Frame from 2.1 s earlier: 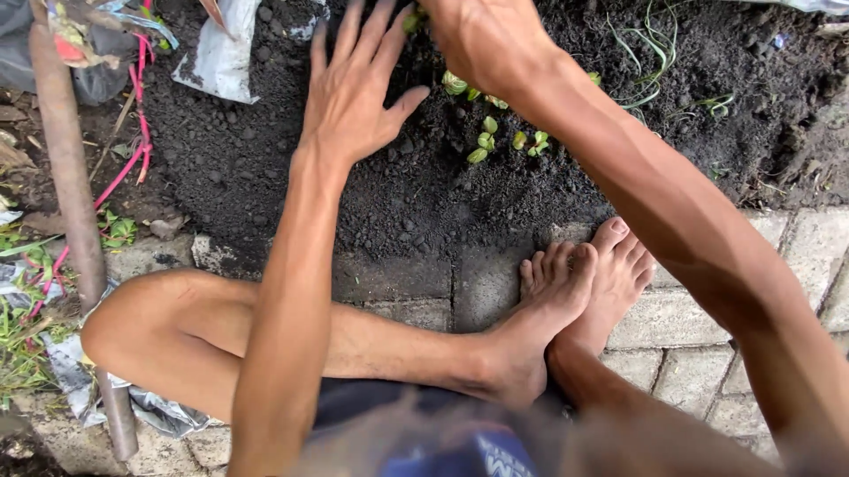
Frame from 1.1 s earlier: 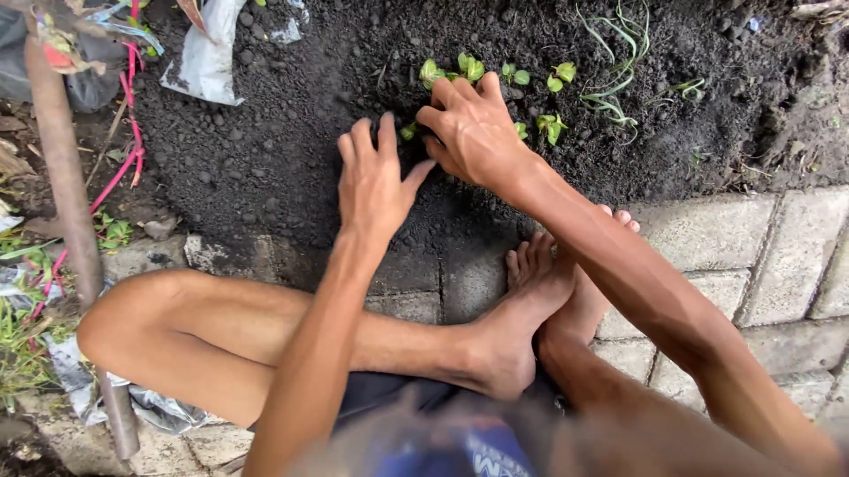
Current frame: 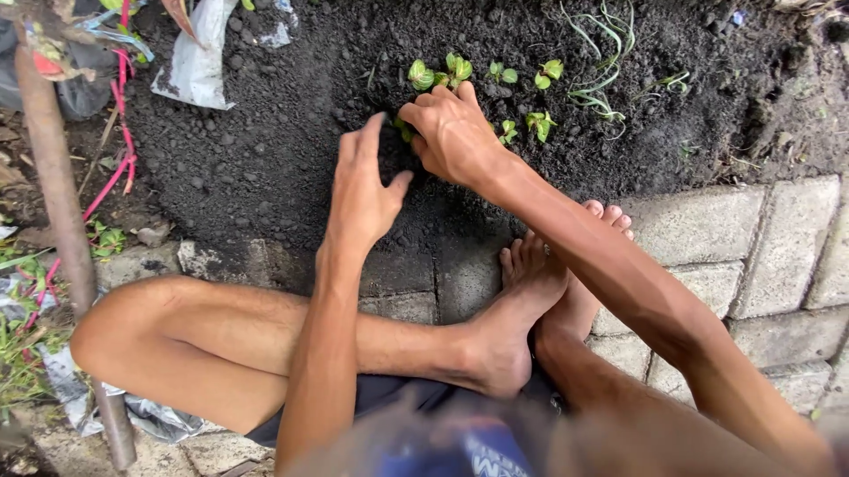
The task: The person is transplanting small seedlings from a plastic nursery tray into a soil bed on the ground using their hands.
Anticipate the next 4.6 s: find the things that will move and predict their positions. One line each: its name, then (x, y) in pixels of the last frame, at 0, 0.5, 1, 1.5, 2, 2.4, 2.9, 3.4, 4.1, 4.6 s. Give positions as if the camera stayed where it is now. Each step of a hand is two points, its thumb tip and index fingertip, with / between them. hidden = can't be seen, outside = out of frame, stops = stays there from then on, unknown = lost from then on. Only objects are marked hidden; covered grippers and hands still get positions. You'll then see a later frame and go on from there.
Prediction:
tiny green seedling: (402, 129) (402, 129) (402, 129) (402, 129) (402, 129) (402, 129) (412, 128) (410, 134) (416, 131) (421, 136)
left hand: (403, 178)/(380, 121) (396, 154)/(388, 104) (398, 157)/(394, 114) (399, 152)/(398, 126) (404, 144)/(404, 127) (404, 143)/(403, 125) (402, 147)/(403, 122) (403, 146)/(407, 139) (387, 140)/(396, 127) (406, 85)/(403, 62)
right hand: (425, 136)/(412, 128) (446, 126)/(433, 113) (443, 161)/(437, 104) (429, 138)/(423, 110) (429, 140)/(421, 116) (430, 136)/(424, 117) (429, 139)/(423, 124) (417, 138)/(422, 136) (432, 137)/(425, 125) (428, 84)/(436, 80)

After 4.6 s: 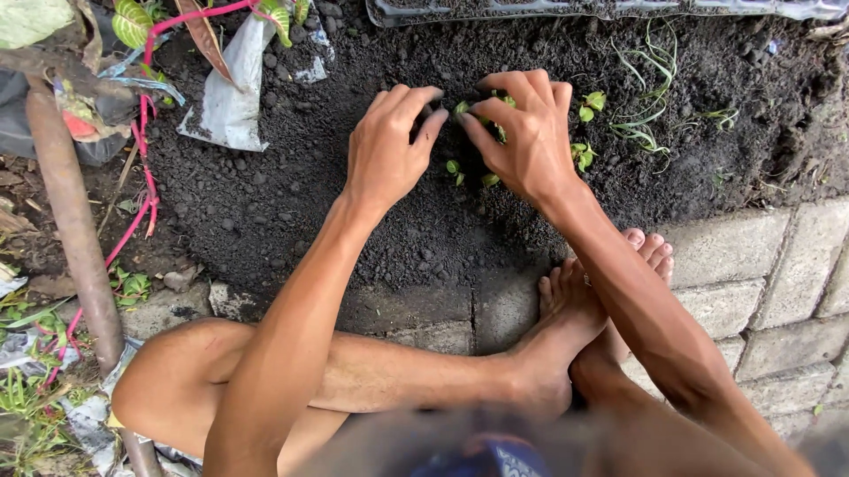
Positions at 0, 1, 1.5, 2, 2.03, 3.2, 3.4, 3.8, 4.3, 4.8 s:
broad-leaf light green seedling: (462, 110) (467, 114) (468, 116) (471, 112) (467, 111) (464, 110) (464, 110) (464, 110) (439, 108) (439, 127)
left hand: (440, 114)/(438, 90) (443, 122)/(434, 95) (426, 116)/(423, 109) (405, 83)/(412, 62) (414, 95)/(424, 77) (443, 156)/(441, 149) (430, 178)/(426, 172) (400, 121)/(402, 84) (430, 175)/(425, 126) (446, 150)/(442, 128)
right hand: (463, 114)/(471, 110) (467, 120)/(461, 106) (466, 121)/(462, 108) (471, 122)/(467, 97) (471, 122)/(468, 93) (462, 150)/(457, 140) (464, 153)/(465, 131) (465, 151)/(467, 123) (447, 171)/(440, 110) (444, 159)/(449, 109)

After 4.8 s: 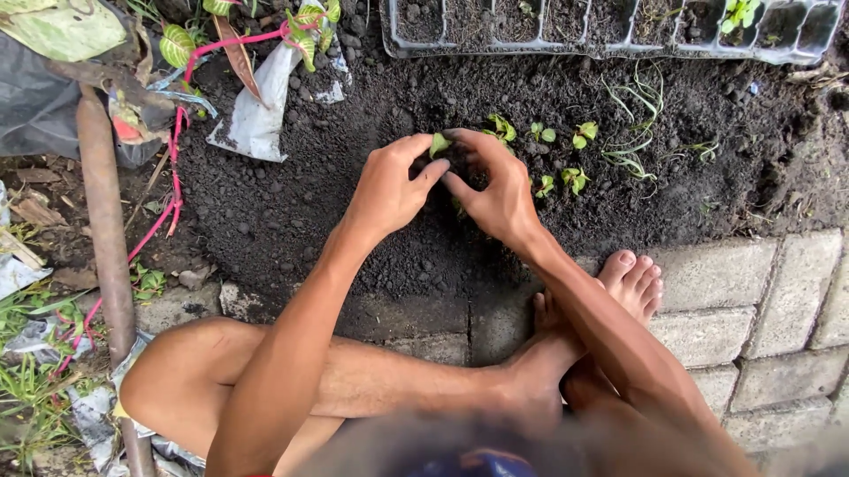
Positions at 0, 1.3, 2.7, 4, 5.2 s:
broad-leaf light green seedling: (439, 144) (403, 76) stops
leafy yellow-green seedling: (500, 129) (500, 129) (500, 129) (500, 129) (442, 124)
tiny green seedling: hidden (462, 195) (480, 176) (396, 103) hidden
left hand: (445, 164)/(443, 145) (441, 207)/(439, 188) (476, 210)/(473, 170) (457, 139)/(454, 92) (445, 134)/(446, 134)
right hand: (444, 174)/(448, 128) (468, 211)/(465, 199) (493, 221)/(490, 163) (502, 160)/(510, 113) (513, 173)/(515, 157)

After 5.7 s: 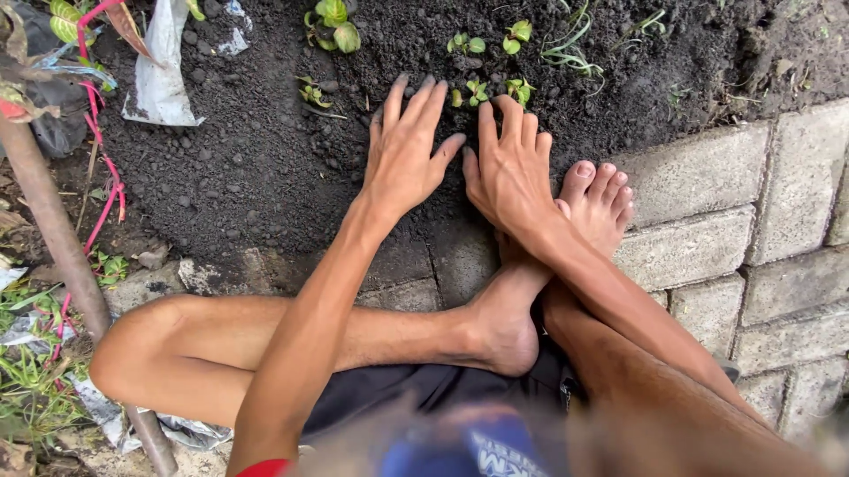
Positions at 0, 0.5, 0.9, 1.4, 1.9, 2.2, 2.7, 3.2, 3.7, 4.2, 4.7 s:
small dark green round-leaf seedling: (466, 44) (466, 44) (466, 44) (466, 44) (466, 44) (466, 44) (457, 69) (439, 52) (397, 36) (379, 3) (379, 3)
small yellow-green seedling: (470, 94) (470, 94) (465, 135) (462, 107) (449, 90) (437, 69) (415, 33) stops
pointed-leaf green seedling: (520, 90) (520, 90) (520, 90) (520, 90) (520, 90) (520, 90) (520, 90) (520, 90) (520, 90) (520, 90) (498, 102)
left hand: (457, 138)/(440, 85) (462, 148)/(448, 122) (451, 151)/(451, 131) (440, 124)/(443, 114) (445, 124)/(433, 116) (433, 80)/(402, 33) (449, 104)/(446, 62) (450, 80)/(447, 64) (406, 64)/(389, 45) (483, 125)/(482, 72) (488, 133)/(480, 107)
right hand: (472, 149)/(489, 104) (477, 159)/(472, 109) (464, 157)/(463, 116) (456, 151)/(459, 128) (477, 139)/(459, 105) (465, 117)/(481, 55) (468, 117)/(473, 46) (465, 108)/(461, 56) (483, 131)/(484, 105) (508, 125)/(518, 71) (500, 134)/(502, 106)

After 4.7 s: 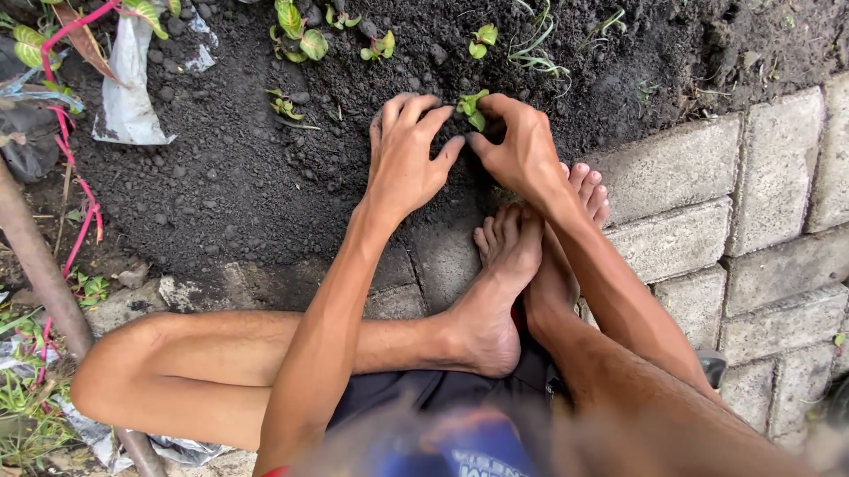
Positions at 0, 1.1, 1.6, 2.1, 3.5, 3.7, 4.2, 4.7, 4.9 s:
pointed-leaf green seedling: (471, 107) (450, 106) (459, 123) (449, 94) outside stops
two-leaf light green seedling: (482, 41) (482, 41) (482, 41) (482, 41) (433, 108) (429, 91) outside outside outside
left hand: (460, 139)/(452, 114) (441, 124)/(439, 75) (441, 138)/(443, 109) (445, 128)/(434, 119) (447, 125)/(451, 79) (452, 115)/(439, 71) (438, 64)/(392, 2) (490, 94)/(487, 42) (487, 106)/(486, 81)
right hand: (474, 139)/(474, 112) (475, 132)/(469, 86) (481, 140)/(461, 102) (487, 129)/(473, 82) (487, 121)/(479, 89) (484, 122)/(493, 123) (504, 99)/(529, 49) (506, 97)/(502, 45) (506, 114)/(497, 87)

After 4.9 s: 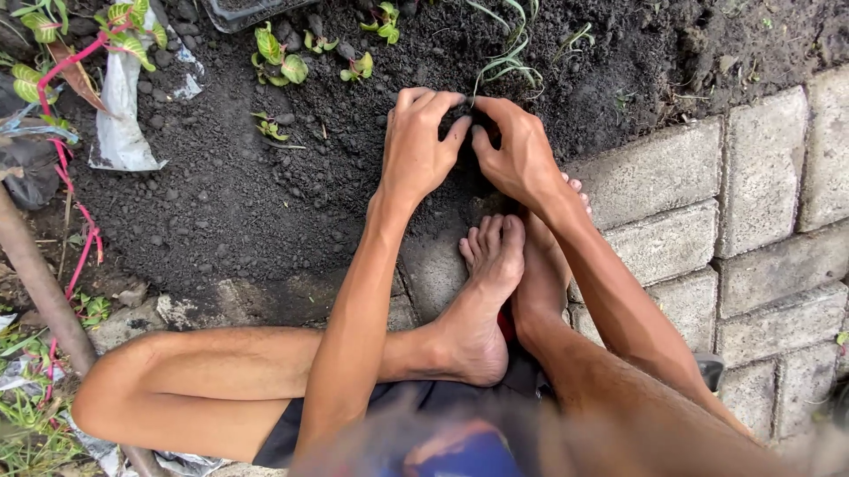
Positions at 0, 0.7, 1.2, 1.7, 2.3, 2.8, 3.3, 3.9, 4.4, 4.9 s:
two-leaf light green seedling: (409, 5) outside stops
thin grass-like seedling: (505, 72) (526, 85) (524, 110) (387, 5) (332, 1) stops
thin grass-like seedling: (516, 46) (516, 46) (516, 46) (516, 46) (539, 95) (553, 73) (326, 17) stops
thin grass-like seedling: (490, 16) (490, 16) (490, 16) (490, 16) (490, 16) (490, 16) (490, 16) (477, 61) (361, 2) (361, 2)
thin grass-like seedling: hidden hidden hidden hidden outside outside outside outside outside (550, 29)
left hand: (464, 125)/(461, 101) (473, 125)/(483, 93) (515, 128)/(518, 101) (419, 39)/(393, 19) (534, 120)/(529, 70) (533, 88)/(536, 68) (478, 80)/(481, 18) (495, 65)/(495, 46) (475, 77)/(454, 38) (525, 67)/(525, 48)
right hand: (481, 133)/(472, 107) (547, 124)/(547, 98) (532, 138)/(521, 109) (549, 94)/(552, 70) (560, 102)/(548, 68) (557, 104)/(552, 76) (511, 85)/(509, 23) (518, 93)/(517, 60) (508, 68)/(528, 14) (537, 86)/(531, 50)

